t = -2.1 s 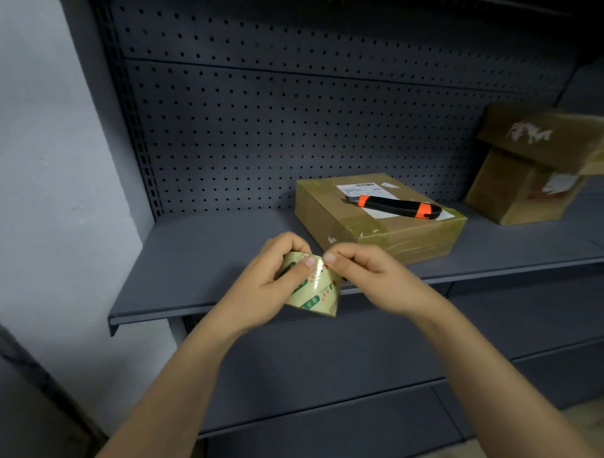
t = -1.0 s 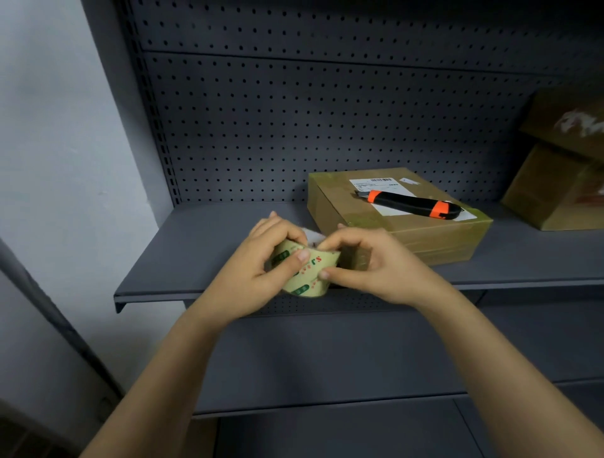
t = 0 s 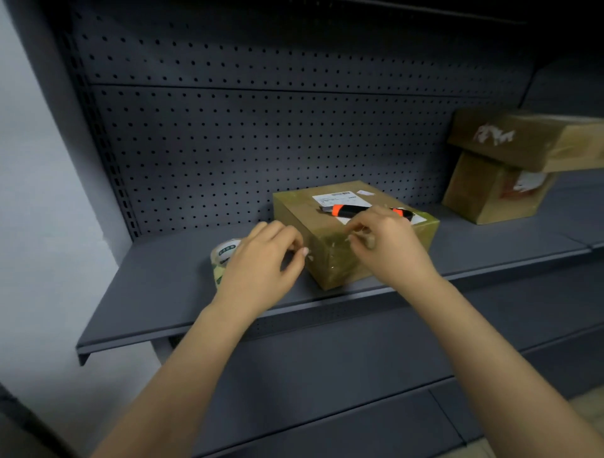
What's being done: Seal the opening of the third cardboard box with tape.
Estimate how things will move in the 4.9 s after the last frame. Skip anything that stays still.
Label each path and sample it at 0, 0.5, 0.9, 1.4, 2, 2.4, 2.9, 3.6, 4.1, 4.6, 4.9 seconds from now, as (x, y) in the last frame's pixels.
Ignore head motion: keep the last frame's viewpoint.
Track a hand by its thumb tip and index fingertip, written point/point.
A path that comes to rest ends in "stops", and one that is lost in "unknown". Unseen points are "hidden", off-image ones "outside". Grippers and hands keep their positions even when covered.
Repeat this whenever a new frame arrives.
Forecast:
roll of clear packing tape: (226, 263) (226, 263) (226, 263) (248, 266) (247, 262) (248, 263) (247, 262) (241, 267) stops
black and orange utility knife: (366, 212) (369, 208) (360, 201) (300, 247) (310, 240) (297, 236) (282, 260) (296, 266) stops
flat cardboard box with white shipping label: (351, 231) (351, 231) (351, 231) (351, 231) (351, 231) (351, 231) (351, 231) (351, 231) (351, 231) (351, 231) (380, 209)
left hand: (304, 248)/(296, 250) (339, 247)/(325, 232) (321, 238)/(311, 234) (265, 258)/(258, 256) (257, 266)/(254, 264) (249, 270)/(249, 262) (256, 265)/(254, 261) (362, 238)/(335, 209) (346, 249)/(333, 238) (346, 259)/(331, 243) (383, 200)/(361, 170)
right hand: (354, 235)/(346, 229) (371, 211)/(377, 208) (361, 205)/(363, 194) (294, 249)/(319, 266) (309, 249)/(324, 248) (301, 250)/(310, 247) (279, 265)/(299, 252) (368, 236)/(356, 220) (365, 241)/(354, 224) (359, 241)/(355, 218) (402, 187)/(392, 171)

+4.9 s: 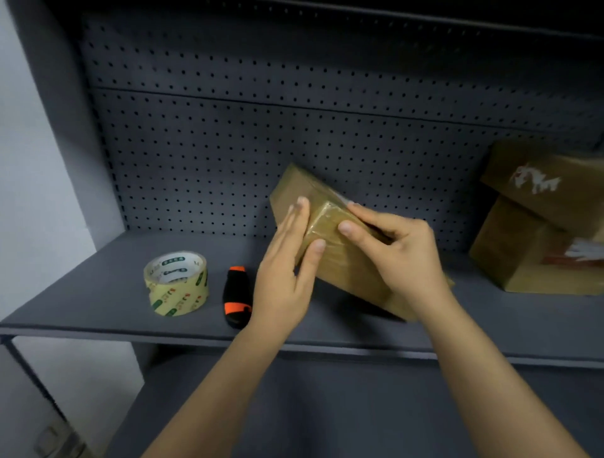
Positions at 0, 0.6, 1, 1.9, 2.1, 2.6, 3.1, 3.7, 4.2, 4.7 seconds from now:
flat cardboard box with white shipping label: (354, 247) (365, 234) (358, 235) (373, 259) (377, 259) (377, 259) (367, 262) (374, 259) (478, 350) outside
left hand: (321, 238)/(303, 198) (352, 218)/(355, 187) (341, 223)/(342, 191) (321, 283)/(322, 259) (323, 286)/(326, 266) (324, 272)/(321, 270) (344, 277)/(318, 238) (332, 288)/(302, 233) (397, 426)/(317, 326) outside/(209, 329)
right hand: (344, 227)/(347, 205) (383, 210)/(386, 191) (369, 205)/(371, 195) (339, 277)/(337, 255) (340, 277)/(340, 255) (342, 276)/(345, 264) (442, 264)/(463, 259) (482, 297)/(475, 297) outside outside

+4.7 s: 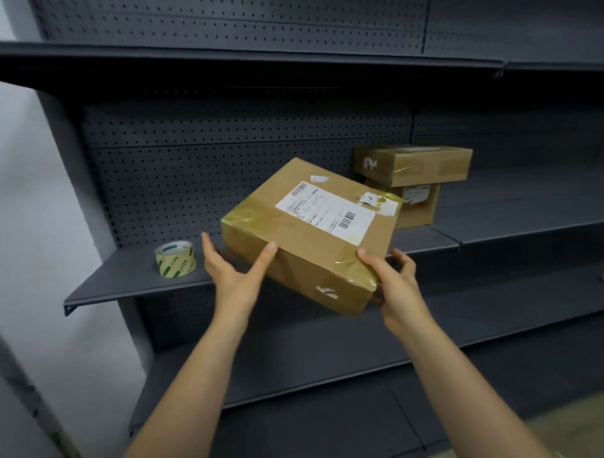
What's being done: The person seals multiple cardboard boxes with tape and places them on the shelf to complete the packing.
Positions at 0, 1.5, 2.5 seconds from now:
flat cardboard box with white shipping label: (313, 232) (433, 137) (435, 133)
left hand: (277, 246)/(211, 227) (407, 160)/(376, 135) (413, 153)/(389, 128)
right hand: (359, 252)/(387, 247) (463, 165)/(481, 137) (462, 140)/(483, 128)

